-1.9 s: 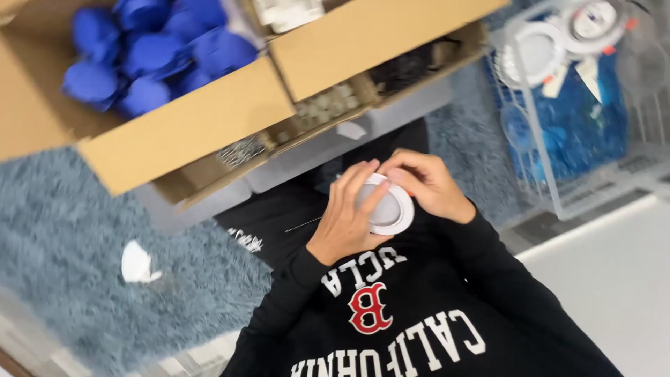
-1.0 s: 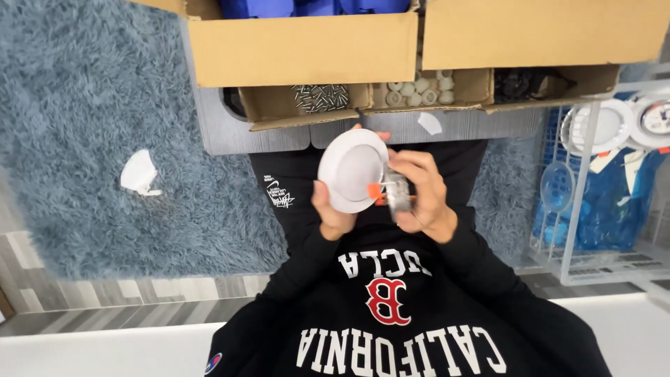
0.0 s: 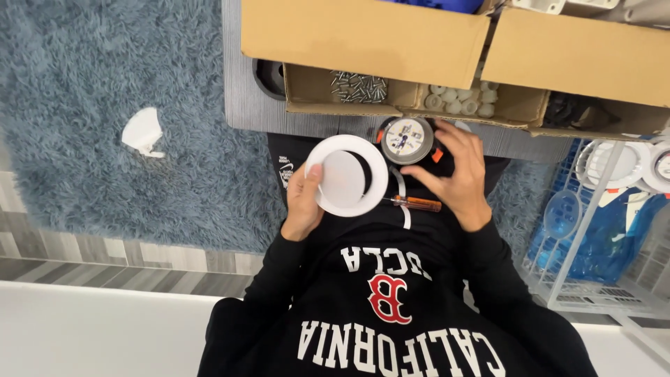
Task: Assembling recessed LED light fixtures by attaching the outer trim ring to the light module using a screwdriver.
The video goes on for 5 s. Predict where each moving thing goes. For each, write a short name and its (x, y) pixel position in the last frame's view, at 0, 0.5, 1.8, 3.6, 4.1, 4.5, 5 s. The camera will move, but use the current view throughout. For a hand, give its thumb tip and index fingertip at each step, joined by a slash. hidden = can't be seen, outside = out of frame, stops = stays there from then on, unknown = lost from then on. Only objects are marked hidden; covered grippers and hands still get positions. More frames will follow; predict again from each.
white trim ring: (347, 176) (392, 174) (435, 154) hidden hidden hidden hidden
frosted diffuser disc: (341, 179) (402, 188) hidden (455, 72) stops
orange-handled screwdriver: (403, 201) (403, 201) (403, 201) (399, 186) (541, 207) (537, 174) (499, 181)
left hand: (317, 166)/(333, 158) (372, 187)/(375, 157) (380, 168)/(378, 111) (414, 59)/(417, 17) (406, 158)/(380, 104) (412, 151)/(391, 109) (413, 150)/(396, 109)
right hand: (404, 163)/(437, 132) (418, 190)/(435, 173) (513, 193)/(497, 158) (424, 198)/(425, 187) (587, 226)/(669, 206) (583, 188)/outside (528, 179)/(607, 188)

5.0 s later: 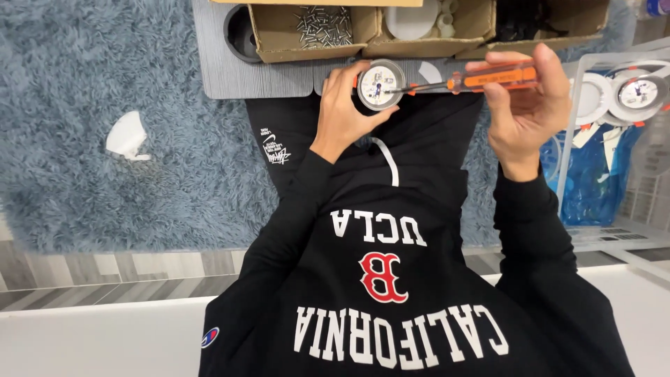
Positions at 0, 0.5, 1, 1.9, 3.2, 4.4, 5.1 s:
orange-handled screwdriver: (461, 83) (458, 91) (443, 94) (461, 65) (421, 75) (435, 73) (386, 84)
right hand: (486, 84)/(541, 50) (475, 92)/(526, 63) (453, 101)/(473, 77) (451, 70)/(523, 35) (416, 78)/(411, 61) (420, 88)/(452, 48) (394, 104)/(384, 82)

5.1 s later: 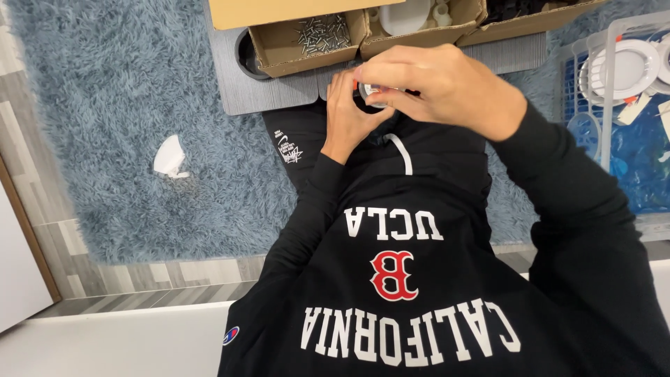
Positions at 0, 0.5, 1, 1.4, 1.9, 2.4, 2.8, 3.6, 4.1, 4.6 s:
round LED module with orange clips: (374, 90) (379, 88) (357, 113) (353, 112) (357, 112) (354, 113) (351, 112) (349, 115) (348, 115) (341, 117)
orange-handled screwdriver: (366, 80) (447, 85) (549, 105) (514, 117) (517, 126) (511, 141) (485, 165) (503, 161) (489, 172) (559, 171)
left hand: (387, 104)/(367, 73) (391, 108)/(365, 78) (332, 109)/(358, 72) (359, 136)/(350, 70) (367, 138)/(337, 63) (368, 136)/(337, 68) (366, 135)/(332, 68) (366, 138)/(331, 68) (364, 140)/(330, 71) (356, 132)/(331, 79)
right hand: (376, 97)/(362, 78) (434, 93)/(493, 43) (622, 106)/(642, 84) (562, 131)/(622, 88) (562, 143)/(627, 106) (535, 160)/(555, 138) (512, 203)/(517, 165) (530, 188)/(544, 156) (600, 221)/(519, 188) (631, 177)/(629, 155)

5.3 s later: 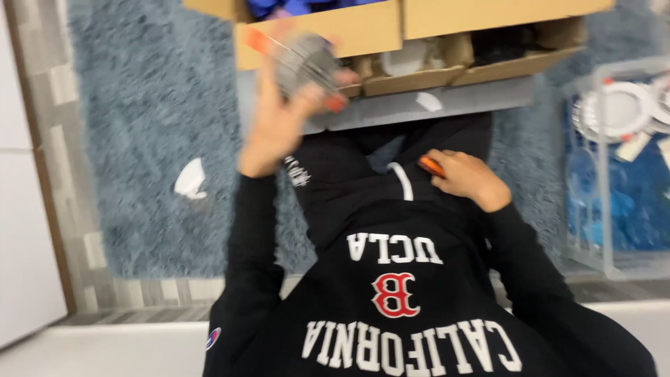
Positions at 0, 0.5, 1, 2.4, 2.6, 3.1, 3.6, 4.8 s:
round LED module with orange clips: (307, 68) (260, 21) outside outside outside hidden hidden hidden
orange-handled screwdriver: (433, 168) (449, 178) (432, 179) stops
white trim ring: (616, 110) (616, 110) (616, 110) (469, 171) (444, 152) (417, 160) (382, 149) (369, 156)
round LED module with orange clips: hidden hidden hidden hidden (476, 147) (435, 157) (435, 155) (407, 111)
frosted diffuser disc: (616, 110) (616, 110) (616, 110) (472, 170) (444, 150) (414, 148) (389, 146) (364, 153)
right hand: (439, 180)/(430, 158) (411, 185)/(411, 166) (534, 129)/(541, 125) (474, 151)/(481, 156) (514, 139)/(502, 131) (437, 174)/(432, 127) (434, 164)/(429, 120) (414, 144)/(436, 105)

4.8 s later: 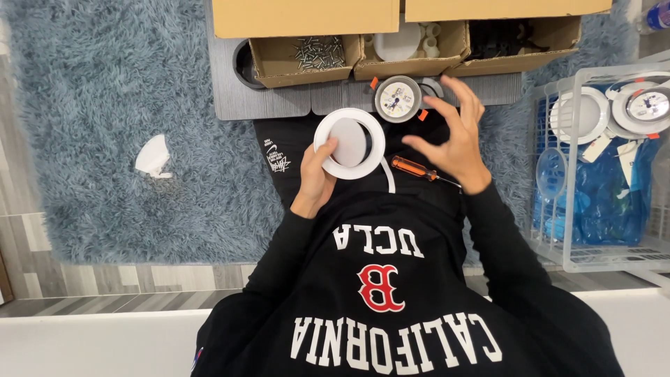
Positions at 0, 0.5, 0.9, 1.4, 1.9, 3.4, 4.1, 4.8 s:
orange-handled screwdriver: (425, 173) (425, 173) (425, 173) (425, 173) (425, 173) (418, 169) (453, 160) (452, 84)
white trim ring: (350, 143) (353, 141) (350, 134) (370, 143) (374, 135) hidden hidden hidden
frosted diffuser disc: (347, 141) (387, 128) (407, 44) stops
left hand: (331, 144)/(340, 133) (343, 149)/(350, 137) (339, 148)/(338, 130) (321, 145)/(343, 124) (346, 152)/(341, 138) (295, 16)/(271, 8) unknown
right hand: (399, 135)/(424, 96) (412, 121)/(414, 113) (407, 106)/(408, 83) (406, 136)/(403, 139) (405, 139)/(413, 120) (415, 171)/(414, 154) (448, 176)/(459, 142) (472, 81)/(529, 61)

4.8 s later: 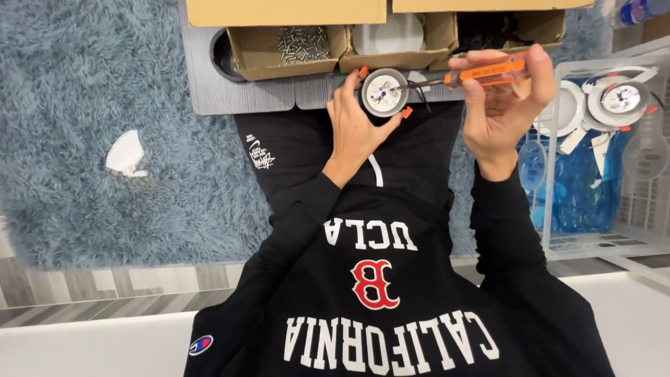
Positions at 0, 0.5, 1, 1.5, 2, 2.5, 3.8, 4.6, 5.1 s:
orange-handled screwdriver: (455, 78) (451, 79) (433, 83) (428, 81) (432, 86) (446, 97) (433, 104) (428, 92) (428, 92)
left hand: (403, 110)/(357, 72) (400, 112)/(364, 71) (399, 112)/(370, 69) stops
right hand: (469, 75)/(533, 55) (464, 77)/(519, 59) (442, 85)/(482, 65) (435, 80)/(480, 54) (434, 84)/(485, 55) (453, 97)/(520, 77) (434, 107)/(481, 86) (431, 96)/(482, 69) (428, 96)/(475, 70)

